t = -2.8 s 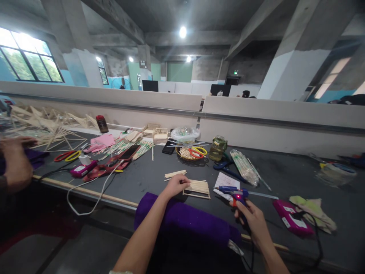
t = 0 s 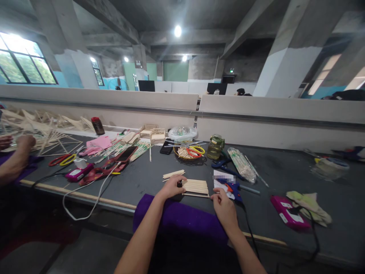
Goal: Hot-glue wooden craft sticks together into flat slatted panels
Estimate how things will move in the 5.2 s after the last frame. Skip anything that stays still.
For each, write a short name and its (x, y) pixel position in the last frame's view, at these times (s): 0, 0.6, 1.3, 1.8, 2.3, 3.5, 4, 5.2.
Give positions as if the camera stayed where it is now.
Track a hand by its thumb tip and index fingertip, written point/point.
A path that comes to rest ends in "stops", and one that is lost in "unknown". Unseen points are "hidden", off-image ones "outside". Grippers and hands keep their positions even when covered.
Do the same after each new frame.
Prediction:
thin wooden craft stick: hidden hidden hidden hidden (176, 172) (193, 185) (191, 189) (196, 193)
left hand: (184, 191)/(187, 182) (184, 191)/(187, 182) (180, 183)/(182, 177) (182, 184)/(183, 178) (169, 175)/(171, 177) (189, 187)/(187, 187) (185, 181)/(184, 181) (183, 190)/(185, 183)
right hand: (216, 196)/(213, 191) (215, 196)/(212, 192) (201, 199)/(199, 191) (201, 199)/(198, 191) (206, 197)/(203, 192) (206, 197)/(201, 188) (201, 192)/(198, 194) (215, 201)/(210, 196)

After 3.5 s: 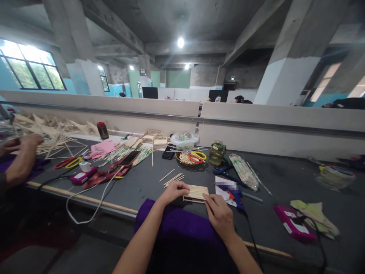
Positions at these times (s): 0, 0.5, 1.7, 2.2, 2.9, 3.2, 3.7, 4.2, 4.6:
thin wooden craft stick: (194, 190) (193, 195) (198, 200) stops
left hand: (191, 193)/(189, 192) (186, 186)/(186, 186) (185, 196)/(187, 188) (185, 196)/(187, 188) (192, 197)/(192, 198) (192, 196)/(191, 198) (191, 193)/(191, 198) (185, 197)/(187, 194) (185, 197)/(187, 197)
right hand: (208, 203)/(203, 194) (202, 198)/(200, 200) (217, 208)/(211, 202) (215, 211)/(207, 200) stops

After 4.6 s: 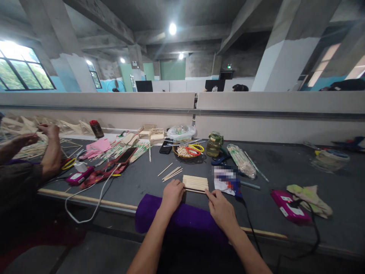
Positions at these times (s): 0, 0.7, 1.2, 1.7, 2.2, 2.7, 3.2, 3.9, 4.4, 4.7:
blue hot glue gun: (233, 183) (233, 183) (234, 184) (234, 177) (234, 176) (208, 174) (197, 174) (194, 176) stops
left hand: (184, 190)/(185, 190) (190, 190)/(190, 193) (190, 191)/(190, 194) (191, 194)/(191, 195) (191, 194)/(192, 195) (193, 197)/(193, 197) (193, 198)/(194, 193) stops
right hand: (212, 201)/(205, 190) (223, 196)/(219, 188) (236, 191)/(238, 191) (234, 187)/(236, 184) (230, 186)/(234, 183) (208, 183)/(211, 176) (202, 183)/(201, 173) (200, 185)/(198, 175) stops

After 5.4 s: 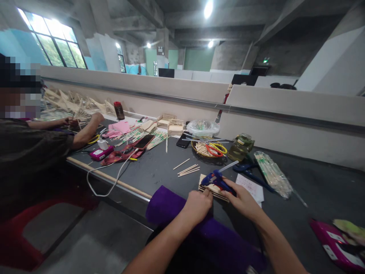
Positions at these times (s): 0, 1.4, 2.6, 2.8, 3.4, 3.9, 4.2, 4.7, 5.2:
blue hot glue gun: (216, 180) (216, 180) (258, 202) (257, 202) (258, 202) (257, 202) (257, 202) (260, 203) (261, 203)
right hand: (223, 191)/(218, 178) (224, 192)/(218, 179) (260, 216)/(258, 202) (260, 216)/(258, 202) (261, 215)/(258, 202) (260, 216)/(258, 202) stops

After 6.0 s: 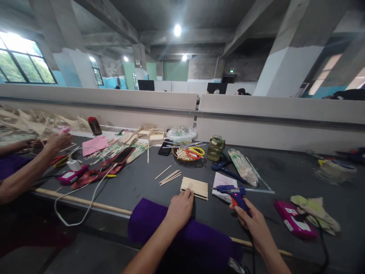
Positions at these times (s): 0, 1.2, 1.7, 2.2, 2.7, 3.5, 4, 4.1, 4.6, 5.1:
left hand: (190, 201)/(193, 194) (191, 202)/(193, 199) (192, 202)/(194, 199) (165, 183)/(168, 178) (172, 186)/(174, 181) (179, 192)/(182, 191) stops
right hand: (235, 204)/(235, 197) (218, 201)/(215, 197) (207, 204)/(205, 197) (206, 205)/(202, 200) (191, 221)/(189, 223) (196, 199)/(192, 192) (197, 200)/(192, 191) (197, 199)/(192, 192) (197, 200)/(192, 192) (200, 198)/(195, 190)

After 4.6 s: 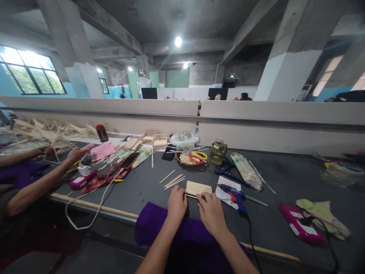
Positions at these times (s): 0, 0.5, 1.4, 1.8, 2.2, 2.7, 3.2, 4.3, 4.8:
thin wooden craft stick: hidden hidden hidden hidden (176, 183) (176, 183) (178, 185) (195, 198) (195, 198)
left hand: (184, 194)/(187, 196) (185, 194)/(187, 193) (180, 189)/(184, 185) (181, 190)/(184, 187) (179, 192)/(184, 192) (175, 188)/(178, 184) (172, 186)/(172, 188) (187, 190)/(190, 191) (182, 191)/(184, 191)
right hand: (201, 203)/(196, 196) (204, 202)/(199, 193) (216, 203)/(212, 188) (215, 203)/(211, 187) (215, 202)/(211, 190) (205, 203)/(200, 199) (207, 204)/(201, 199) (206, 198)/(203, 202) (208, 197)/(205, 196)

